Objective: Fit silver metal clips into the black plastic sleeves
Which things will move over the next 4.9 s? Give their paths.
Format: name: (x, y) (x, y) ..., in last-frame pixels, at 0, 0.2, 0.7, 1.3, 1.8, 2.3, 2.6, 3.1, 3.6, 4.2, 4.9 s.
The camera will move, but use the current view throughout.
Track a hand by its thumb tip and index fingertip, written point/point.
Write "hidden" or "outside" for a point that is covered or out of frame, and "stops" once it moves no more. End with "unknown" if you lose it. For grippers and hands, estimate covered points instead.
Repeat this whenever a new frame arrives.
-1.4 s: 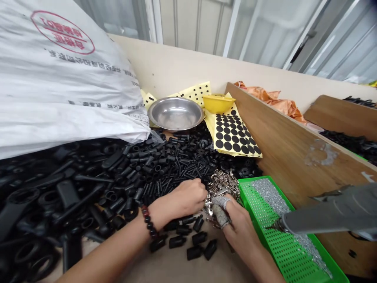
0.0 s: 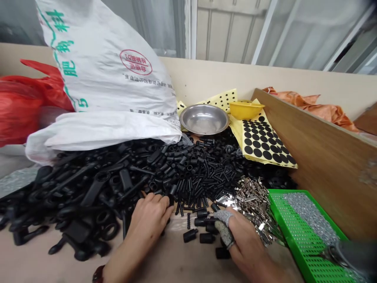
black plastic sleeve: hidden hidden (182, 191) (203, 224) (209, 218) (210, 226) (210, 231) (208, 233) (217, 226) hidden hidden
left hand: (170, 203)/(165, 211) (172, 193)/(168, 196) (184, 194)/(182, 193) (207, 225)/(211, 225) (211, 219)/(209, 213) (212, 227)/(211, 221) (210, 237)/(211, 229) (206, 237)/(210, 232) (215, 229)/(220, 226) (210, 220)/(218, 223) (179, 205)/(184, 198)
right hand: (233, 233)/(217, 220) (229, 230)/(216, 221) (230, 230)/(215, 222) (224, 228)/(216, 232) (231, 229)/(219, 222) (239, 246)/(226, 248) (238, 254)/(225, 252) (229, 260)/(213, 244) (235, 212)/(227, 211) (225, 218)/(222, 223) (228, 223)/(218, 226)

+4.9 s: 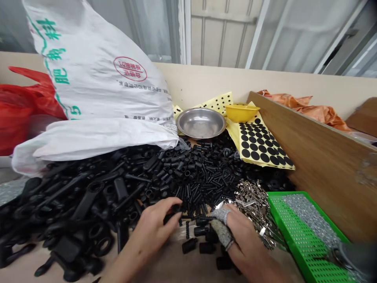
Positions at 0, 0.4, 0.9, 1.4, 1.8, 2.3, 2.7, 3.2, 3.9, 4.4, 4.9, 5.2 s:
black plastic sleeve: (174, 209) (201, 234) (198, 244) (188, 261) (180, 251) (170, 251) hidden hidden hidden hidden hidden hidden
left hand: (177, 213)/(182, 206) (202, 237)/(207, 236) (199, 251)/(206, 240) (184, 275)/(191, 254) (183, 255)/(191, 246) (167, 256)/(177, 248) (170, 248)/(179, 246) (168, 220)/(172, 221) (235, 196)/(235, 190) (201, 221)/(209, 227) (154, 197)/(159, 194) (161, 203)/(169, 200)
right hand: (229, 232)/(218, 235) (227, 240)/(212, 241) (222, 262)/(210, 257) (208, 271)/(195, 268) (215, 261)/(194, 255) (192, 236)/(190, 242) (185, 232)/(186, 235) (203, 217)/(197, 220) (240, 207)/(237, 194) (219, 223)/(214, 213) (217, 231)/(208, 211) (215, 228)/(206, 211)

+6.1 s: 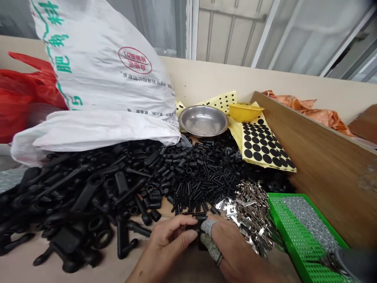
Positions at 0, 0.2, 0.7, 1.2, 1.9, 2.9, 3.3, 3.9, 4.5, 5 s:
black plastic sleeve: (192, 228) (191, 232) (193, 238) (194, 242) (197, 243) hidden hidden hidden hidden hidden
left hand: (194, 234)/(199, 226) (191, 234)/(197, 228) (189, 243)/(197, 235) (189, 246)/(196, 242) (191, 252)/(199, 246) (181, 220)/(186, 228) (179, 211)/(186, 213) (186, 210)/(190, 208) (168, 192)/(171, 193) (196, 205)/(198, 205)
right hand: (220, 246)/(200, 233) (214, 248)/(199, 237) (206, 246)/(195, 249) (205, 248)/(196, 258) (203, 247)/(197, 260) (195, 213)/(193, 215) (196, 216)/(193, 215) (201, 206)/(199, 210) (214, 201)/(216, 212) (219, 205)/(212, 216)

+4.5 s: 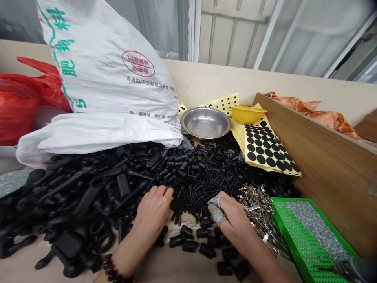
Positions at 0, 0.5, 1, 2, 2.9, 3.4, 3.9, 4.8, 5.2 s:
black plastic sleeve: hidden (201, 211) (204, 226) (189, 227) hidden hidden hidden hidden hidden
black plastic sleeve: hidden hidden hidden hidden hidden (194, 215) (206, 220) (211, 225) (212, 226)
left hand: (170, 195)/(172, 196) (198, 210)/(200, 209) (202, 231)/(209, 227) (197, 228)/(201, 226) (163, 202)/(169, 198) (198, 220)/(198, 212) (207, 228)/(209, 228) (214, 232)/(220, 227) (223, 234)/(228, 222)
right hand: (216, 206)/(219, 217) (222, 211)/(215, 222) (222, 235)/(213, 230) (223, 231)/(215, 233) (222, 198)/(215, 196) (210, 225)/(201, 211) (218, 220)/(215, 212) (228, 239)/(220, 234) (221, 225)/(212, 217)

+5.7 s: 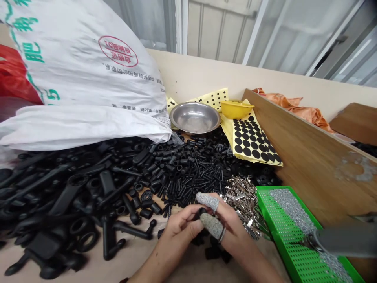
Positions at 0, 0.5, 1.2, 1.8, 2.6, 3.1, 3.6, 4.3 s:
black plastic sleeve: (201, 213) (200, 223) (199, 232) (192, 235) (187, 208) hidden hidden hidden
left hand: (206, 221)/(211, 212) (200, 228)/(209, 219) (194, 237)/(207, 226) (193, 238)/(202, 236) (181, 209)/(187, 203) (141, 199)/(151, 194) (143, 196)/(152, 200) (150, 192)/(153, 195)
right hand: (207, 215)/(199, 203) (225, 231)/(213, 233) (218, 237)/(212, 248) (213, 253)/(202, 247) (209, 190)/(201, 184) (210, 187)/(202, 182) (209, 192)/(201, 186) (228, 218)/(217, 200)

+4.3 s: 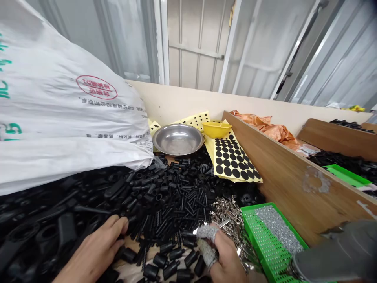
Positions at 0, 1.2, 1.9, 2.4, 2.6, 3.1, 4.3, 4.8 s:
black plastic sleeve: hidden hidden (161, 249) (173, 262) (173, 263) (174, 275) (177, 278) outside
left hand: (122, 234)/(125, 238) (112, 256)/(127, 252) (161, 247)/(163, 236) (174, 260)/(178, 255) (175, 264)/(177, 259) (175, 268)/(179, 268) (177, 281)/(183, 281) outside/(177, 275)
right hand: (213, 254)/(199, 233) (201, 266)/(189, 254) (196, 266)/(183, 266) (196, 268)/(187, 281) (191, 274)/outside outside outside unknown

